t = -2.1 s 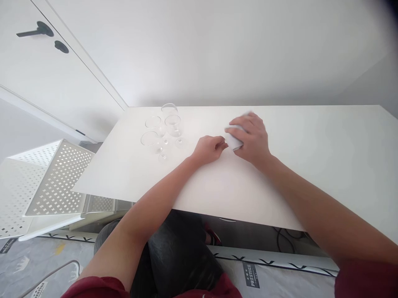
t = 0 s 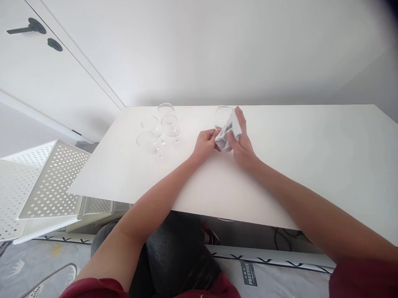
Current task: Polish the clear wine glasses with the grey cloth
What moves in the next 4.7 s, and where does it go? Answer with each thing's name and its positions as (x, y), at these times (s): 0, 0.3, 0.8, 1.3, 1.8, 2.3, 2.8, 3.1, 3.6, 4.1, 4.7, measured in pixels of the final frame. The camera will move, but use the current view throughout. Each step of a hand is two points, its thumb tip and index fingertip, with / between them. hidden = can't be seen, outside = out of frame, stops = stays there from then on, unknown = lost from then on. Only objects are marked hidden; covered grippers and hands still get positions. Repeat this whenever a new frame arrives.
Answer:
grey cloth: (228, 132) (228, 136) (249, 134) (227, 132) (223, 139) (221, 141) (221, 144) (223, 144) (225, 144) (226, 144) (223, 138)
clear wine glass: (223, 123) (232, 133) (243, 138) (226, 120) (216, 127) (212, 126) stops
left hand: (226, 129)/(220, 143) (225, 145)/(217, 150) (232, 147)/(219, 156) (224, 133)/(223, 140) (215, 123)/(220, 119) (210, 119)/(217, 119) (206, 118)/(217, 118) (210, 122)/(217, 117) (206, 124)/(217, 116) (204, 117)/(215, 116) (210, 124)/(215, 114)
right hand: (227, 133)/(217, 121) (221, 136)/(219, 133) (253, 117)/(241, 129) (228, 134)/(223, 138) (220, 135)/(222, 140) (218, 139)/(219, 144) (216, 142)/(217, 147) (219, 139)/(220, 146) (218, 144)/(219, 148) (218, 144)/(219, 149) (216, 141)/(221, 141)

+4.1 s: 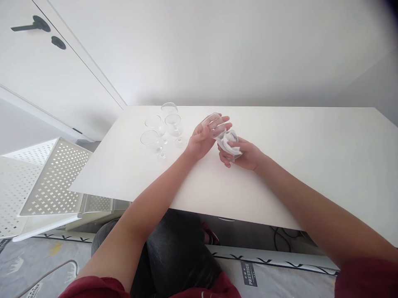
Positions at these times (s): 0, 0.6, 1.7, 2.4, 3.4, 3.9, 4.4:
grey cloth: (229, 144) (226, 138) (236, 132) (237, 141) (244, 128) (251, 128) (244, 126)
clear wine glass: (216, 127) (215, 125) (209, 121) (211, 127) (215, 121) (224, 130) (218, 124)
left hand: (208, 116)/(218, 116) (213, 124)/(218, 114) (198, 113)/(212, 109) (208, 116)/(213, 122) (217, 124)/(212, 109) (234, 141)/(226, 119) (229, 129)/(217, 114)
right hand: (222, 144)/(222, 149) (219, 141)/(224, 141) (238, 126)/(234, 136) (228, 145)/(224, 142) (243, 122)/(242, 134) (241, 125)/(244, 131) (237, 129)/(238, 118)

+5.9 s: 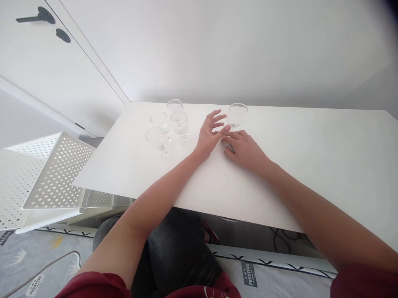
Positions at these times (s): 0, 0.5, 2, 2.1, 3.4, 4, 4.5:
grey cloth: (229, 147) (251, 134) (254, 131) (254, 132) (258, 134) (237, 136) (231, 133)
clear wine glass: (236, 118) (276, 110) (279, 107) (279, 108) (300, 108) stops
clear wine glass: (176, 110) (176, 110) (175, 113) (176, 112) (191, 112) (214, 126) (214, 126)
clear wine glass: (180, 124) (178, 125) (163, 124) stops
left hand: (231, 125)/(223, 111) (192, 119)/(193, 123) (180, 133)/(182, 129) (177, 133)/(180, 129) (177, 115)/(191, 115) (212, 116)/(215, 117) (214, 118)/(215, 120)
right hand: (229, 147)/(221, 144) (250, 135)/(247, 131) (254, 133)/(251, 130) (253, 133)/(251, 130) (255, 135)/(256, 131) (234, 140)/(234, 134) (229, 138)/(225, 131)

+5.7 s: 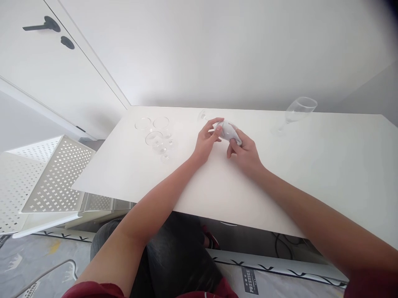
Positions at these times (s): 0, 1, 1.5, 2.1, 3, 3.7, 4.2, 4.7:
grey cloth: (230, 133) (227, 132) (228, 133) (232, 133) (246, 129) (245, 134) (249, 134) (264, 117)
clear wine glass: (220, 128) (219, 128) (219, 131) (221, 131) (236, 128) (238, 137) (241, 136) (232, 129)
left hand: (223, 126)/(223, 122) (228, 135)/(225, 123) (229, 136)/(229, 125) (225, 131)/(224, 125) (231, 143)/(237, 147) (233, 144)/(234, 146) (229, 144)/(236, 132) (222, 138)/(225, 129)
right hand: (229, 139)/(224, 128) (236, 131)/(228, 134) (236, 132)/(230, 137) (238, 131)/(231, 133) (253, 125)/(248, 128) (256, 126)/(244, 130) (263, 121)/(254, 129) (274, 120)/(267, 120)

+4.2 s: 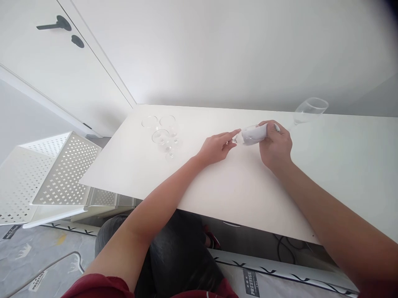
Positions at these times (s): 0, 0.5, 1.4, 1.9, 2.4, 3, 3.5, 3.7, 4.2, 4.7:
grey cloth: (256, 134) (272, 116) (240, 133) (238, 136) (258, 127) (241, 136) (254, 129) (252, 126) (237, 139) (245, 130)
clear wine glass: (248, 136) (238, 128) (240, 132) (236, 129) (245, 131) (238, 129) (240, 129) (239, 125) (237, 131) (237, 128)
left hand: (234, 144)/(242, 131) (227, 137)/(230, 128) (243, 144)/(238, 148) (238, 135)/(232, 145) (238, 137)/(230, 148) (236, 135)/(228, 147) (235, 137)/(228, 148) (231, 134)/(228, 142) (231, 140)/(229, 147) (227, 137)/(222, 144)
right hand: (271, 120)/(261, 129) (282, 120)/(275, 120) (241, 144)/(238, 132) (241, 142)/(237, 134) (249, 134)/(247, 121) (244, 138)/(239, 130) (248, 134)/(245, 122) (245, 134)/(242, 123) (241, 139)/(234, 130) (245, 137)/(239, 125)

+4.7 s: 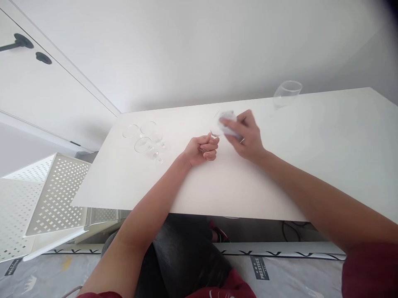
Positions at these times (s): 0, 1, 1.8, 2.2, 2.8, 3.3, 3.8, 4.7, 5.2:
grey cloth: (228, 124) (235, 118) (221, 129) (236, 119) (231, 123) (231, 126) (236, 122) (223, 133) (232, 127)
left hand: (213, 133)/(209, 142) (212, 128)/(209, 140) (219, 128)/(219, 140) (218, 127)/(220, 136) (223, 132)/(223, 140) (219, 133)/(221, 146) (220, 134)/(222, 147) (215, 127)/(218, 139) (218, 129)/(221, 140)
right hand: (229, 131)/(221, 119) (228, 130)/(220, 118) (226, 134)/(216, 126) (231, 129)/(224, 117) (229, 130)/(223, 120) (229, 133)/(221, 125) (232, 130)/(226, 119) (224, 137)/(216, 131) (227, 132)/(221, 123)

